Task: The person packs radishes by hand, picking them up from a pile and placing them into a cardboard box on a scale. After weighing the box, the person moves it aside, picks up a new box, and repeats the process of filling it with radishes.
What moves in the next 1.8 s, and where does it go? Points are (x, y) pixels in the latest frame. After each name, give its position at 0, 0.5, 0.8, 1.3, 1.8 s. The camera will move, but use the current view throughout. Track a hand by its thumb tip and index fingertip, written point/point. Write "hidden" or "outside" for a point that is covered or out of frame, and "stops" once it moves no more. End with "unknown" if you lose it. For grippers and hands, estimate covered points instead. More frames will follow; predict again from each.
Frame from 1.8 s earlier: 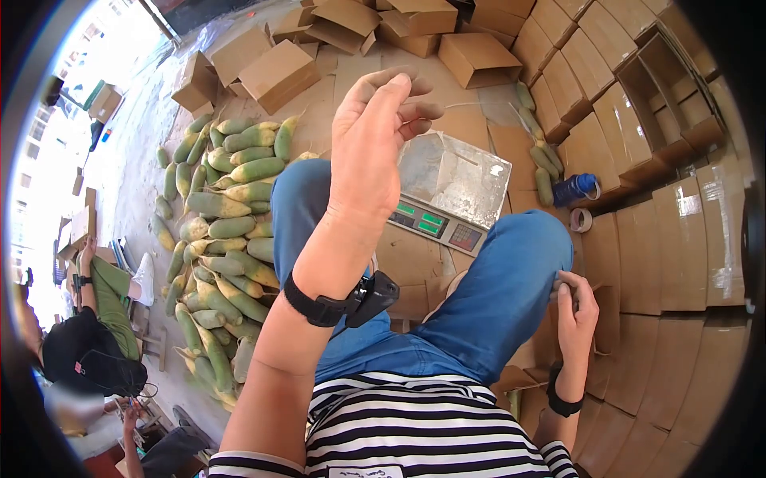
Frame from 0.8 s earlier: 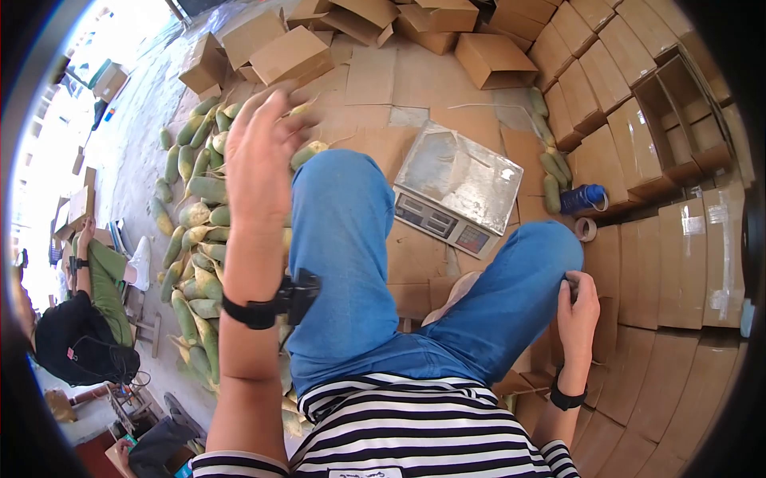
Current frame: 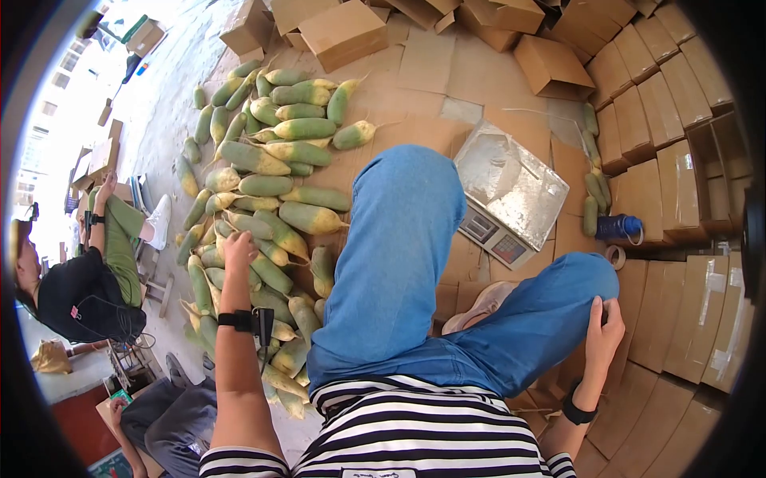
left hand: (248, 231)/(250, 233) (300, 277)/(299, 280) (295, 292)/(292, 293) (309, 297)/(306, 296) (309, 271)/(301, 270)
right hand: (600, 298)/(601, 315) (598, 322)/(597, 326) (598, 369)/(610, 365) (609, 348)/(620, 340) (616, 300)/(621, 290)

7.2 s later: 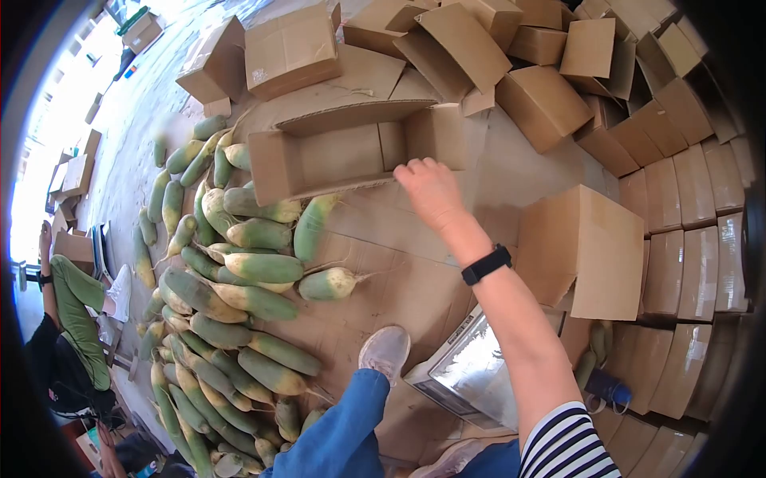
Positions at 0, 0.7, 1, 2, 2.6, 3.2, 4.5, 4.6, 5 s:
open cardboard box: hidden (540, 420) (542, 438) (519, 456) stops
thick green radish: hidden hidden hidden hidden (237, 453) hidden (523, 397) stops

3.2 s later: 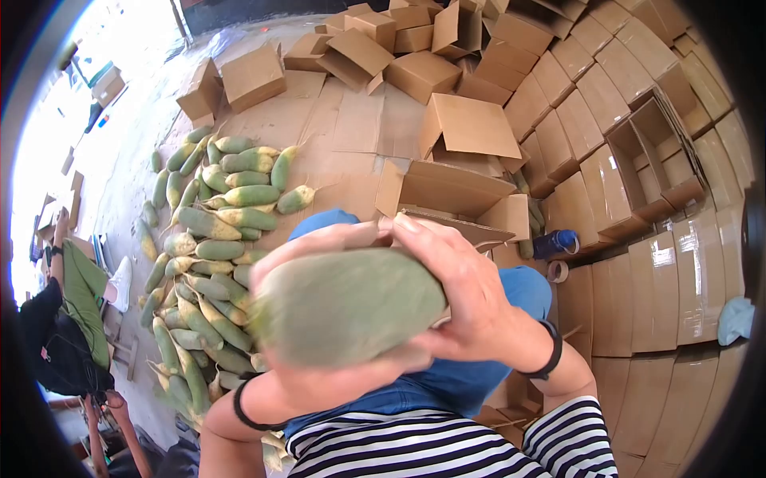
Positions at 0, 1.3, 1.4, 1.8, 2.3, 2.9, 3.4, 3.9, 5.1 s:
thick green radish: (347, 305) (451, 222) (455, 227) (455, 227) (455, 227) (455, 227) (455, 227) (455, 227) hidden
long green radish: (191, 374) (191, 374) (191, 374) (191, 374) (187, 367) (207, 359) (321, 331) (466, 205) hidden
left hand: (424, 353)/(336, 228) (341, 281)/(313, 223) (341, 281)/(312, 223) (328, 291)/(291, 236) (210, 393)/(194, 392) (207, 368)/(216, 367) (308, 384)/(316, 332) (301, 339)/(271, 299) (221, 399)/(210, 392)
right hand: (387, 336)/(390, 228) (447, 219)/(447, 197) (450, 217)/(449, 200) (490, 247)/(491, 240) (492, 266)/(492, 249) (466, 271)/(460, 255) (386, 284)/(343, 255) (490, 220)/(497, 192) (434, 246)/(425, 224)

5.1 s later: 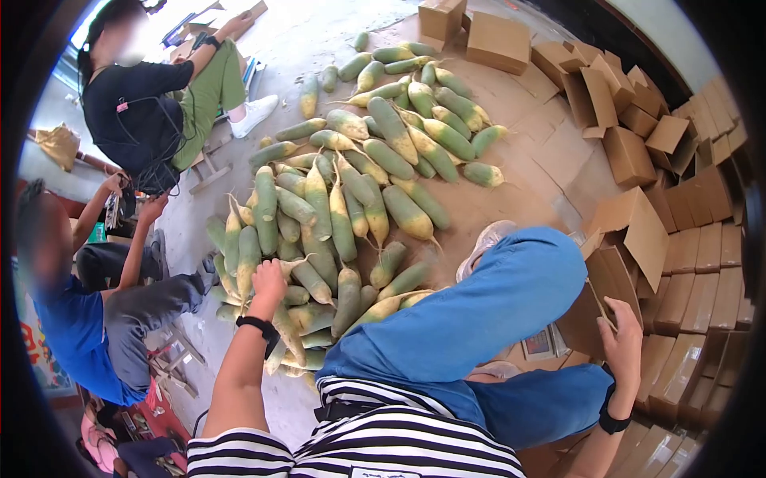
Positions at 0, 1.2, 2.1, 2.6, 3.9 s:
green radish with long root: (273, 272) (542, 207) (639, 315) (599, 295) (596, 301)
left hand: (281, 282)/(276, 268) (563, 272)/(533, 133) (551, 284)/(570, 223) (552, 286)/(578, 231) (558, 290)/(577, 234)
right hand: (603, 321)/(610, 300) (554, 276)/(599, 195) (640, 348)/(654, 327) (600, 320)/(610, 297) (605, 371)/(620, 354)

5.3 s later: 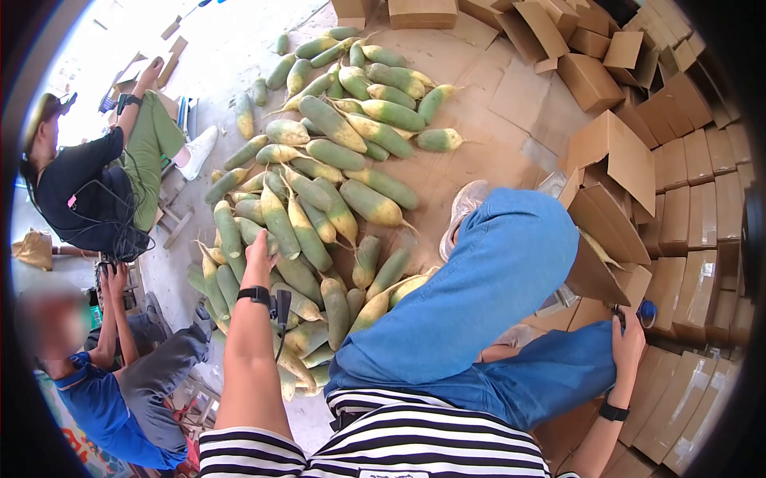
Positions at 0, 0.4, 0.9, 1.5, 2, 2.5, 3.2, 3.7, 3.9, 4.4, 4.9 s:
green radish with yellow tip: (279, 221) (279, 221) (275, 217) (272, 214) (281, 222) (562, 260) (558, 236) (547, 403) stops
left hand: (264, 228)/(267, 236) (268, 267)/(259, 274) (297, 261)/(283, 231) (303, 251)/(285, 215) (262, 247)/(274, 232) (648, 290)/(613, 230) (549, 254)/(573, 204) (546, 253)/(569, 209) (549, 256)/(570, 212) (547, 245)/(565, 197) (565, 190)/(543, 168)
right hand: (619, 318)/(623, 308) (618, 316)/(623, 305) (619, 314)/(624, 304) (619, 312)/(624, 303) (623, 305)/(629, 291) (645, 310)/(686, 258) (618, 264)/(618, 248) (635, 343)/(639, 331) (638, 349)/(642, 339) (663, 346)/(672, 328) (646, 308)/(653, 300)

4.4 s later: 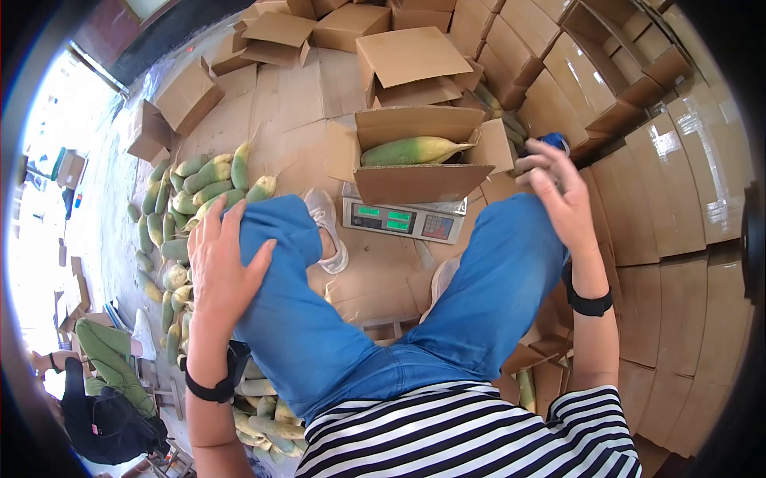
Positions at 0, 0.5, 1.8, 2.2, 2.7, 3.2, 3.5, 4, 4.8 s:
open cardboard box: (419, 155) (420, 154) (560, 299) (548, 308) (547, 310) (547, 310) (547, 310) (547, 310) (556, 316)
open cardboard box of radishes: hidden hidden (623, 359) (623, 359) (623, 359) (590, 383) (577, 394) stops
left hand: (264, 238)/(239, 199) (329, 151)/(306, 152) (548, 257)/(541, 255) (556, 228)/(559, 211) (247, 191)/(240, 182) (252, 193)/(243, 204) (259, 193)/(249, 206) (261, 194)/(248, 206) (248, 198)/(240, 214)
right hand: (535, 173)/(530, 145) (515, 151)/(523, 136) (589, 336)/(588, 340) (592, 342)/(596, 346) (560, 394)/(562, 390) (553, 413)/(553, 410) (547, 427)/(548, 426) (593, 323)/(606, 309) (584, 339)/(592, 343)

